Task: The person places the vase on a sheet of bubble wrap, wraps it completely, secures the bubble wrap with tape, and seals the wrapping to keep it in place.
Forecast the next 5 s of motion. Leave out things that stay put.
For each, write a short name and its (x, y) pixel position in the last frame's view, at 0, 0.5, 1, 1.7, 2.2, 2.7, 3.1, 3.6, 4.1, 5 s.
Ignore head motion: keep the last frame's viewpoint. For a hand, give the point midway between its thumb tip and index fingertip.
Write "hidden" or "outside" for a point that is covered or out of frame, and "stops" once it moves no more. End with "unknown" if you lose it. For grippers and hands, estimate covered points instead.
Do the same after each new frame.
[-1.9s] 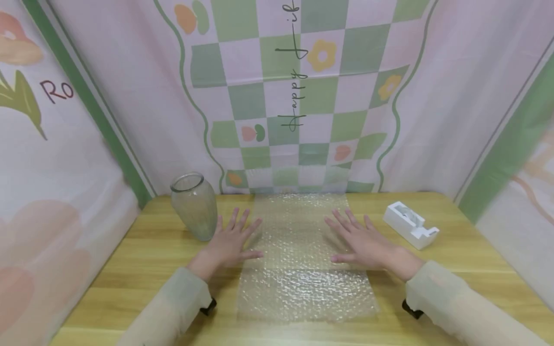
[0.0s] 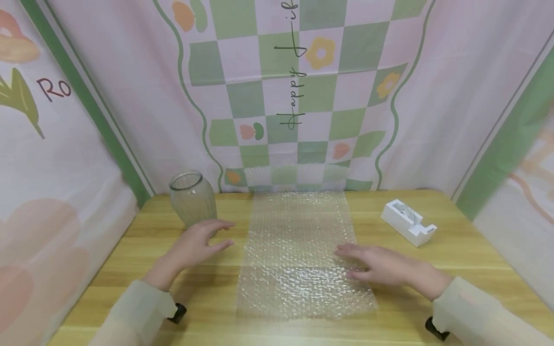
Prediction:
left hand: (245, 234) (227, 227) (205, 220) (179, 203) (183, 189) (193, 184) (197, 181) stops
right hand: (351, 264) (350, 273) stops

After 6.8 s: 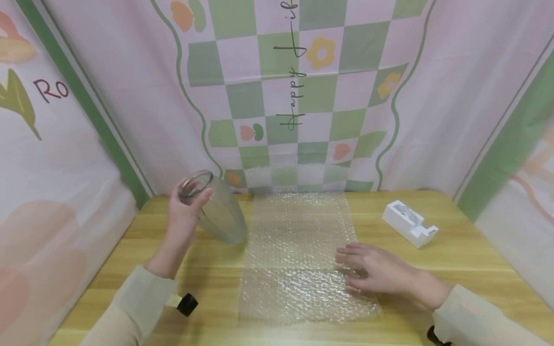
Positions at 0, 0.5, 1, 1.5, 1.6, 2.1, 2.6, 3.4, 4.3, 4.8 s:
ribbed glass vase: (216, 208) (226, 213) (241, 220) (252, 227) (254, 228) (267, 232) (276, 239) (282, 241) (302, 253) (305, 260)
left hand: (211, 183) (220, 187) (234, 193) (246, 196) (247, 197) (254, 200) (258, 205) (264, 214) (280, 240) (288, 248)
right hand: (350, 269) (346, 265) (343, 261) (333, 256) (331, 256) (321, 252) (315, 252) (316, 253) (338, 256) (341, 262)

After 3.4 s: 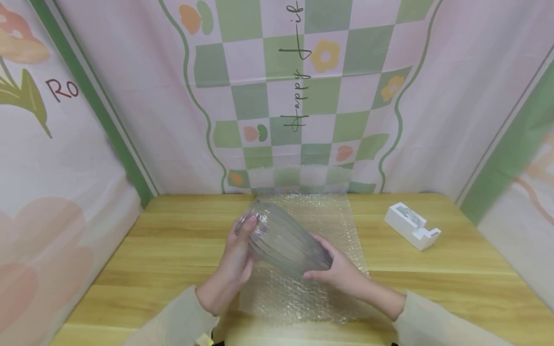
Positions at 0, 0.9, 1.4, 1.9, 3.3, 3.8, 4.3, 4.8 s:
ribbed glass vase: (285, 240) (305, 253) (308, 260) (307, 261) (307, 266) stops
left hand: (268, 213) (283, 239) (291, 248) (293, 252) (311, 256) (320, 263) stops
right hand: (318, 252) (341, 257) (343, 262) stops

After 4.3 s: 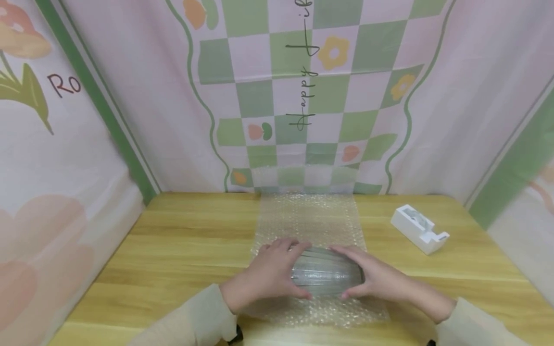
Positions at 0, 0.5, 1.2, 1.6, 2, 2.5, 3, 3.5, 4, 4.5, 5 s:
left hand: (323, 269) (323, 268) (322, 268) (322, 268) (322, 267) (322, 266) (325, 270) (318, 284) (317, 274) (317, 271) unknown
right hand: (346, 270) (353, 284) (355, 327) (355, 316) (359, 299) (358, 287) (351, 273) stops

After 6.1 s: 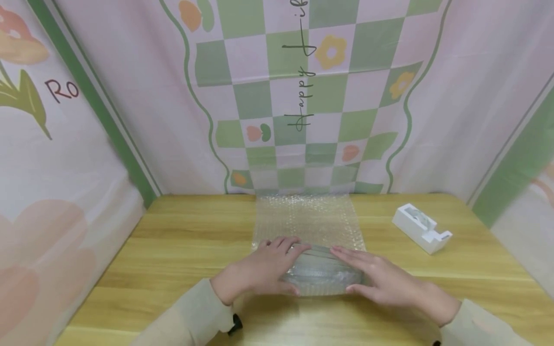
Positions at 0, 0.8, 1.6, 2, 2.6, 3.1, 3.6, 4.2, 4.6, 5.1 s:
right hand: (349, 270) (348, 266) (344, 268) (344, 268) (344, 270) (344, 267) (346, 265) (346, 261) (347, 258) (348, 255)

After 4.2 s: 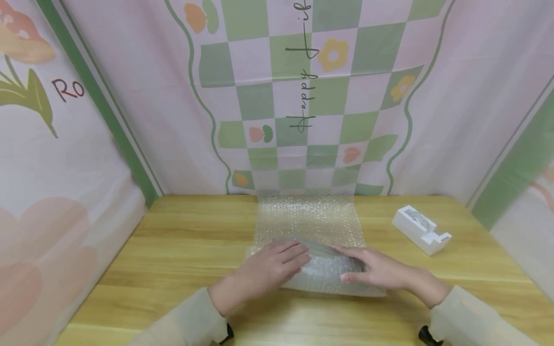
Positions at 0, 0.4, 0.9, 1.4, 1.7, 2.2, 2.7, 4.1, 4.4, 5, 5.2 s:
ribbed glass vase: (312, 266) (312, 265) (313, 264) (313, 261) (312, 259) (311, 257) (309, 253) (308, 257) stops
left hand: (317, 265) (320, 273) (317, 266) (317, 263) (316, 260) (316, 256) (316, 253) (315, 255) (315, 260) (317, 255) (316, 251)
right hand: (347, 261) (348, 258) (348, 255) (350, 252) (350, 248) (344, 264) (342, 260) (340, 261) (342, 266) stops

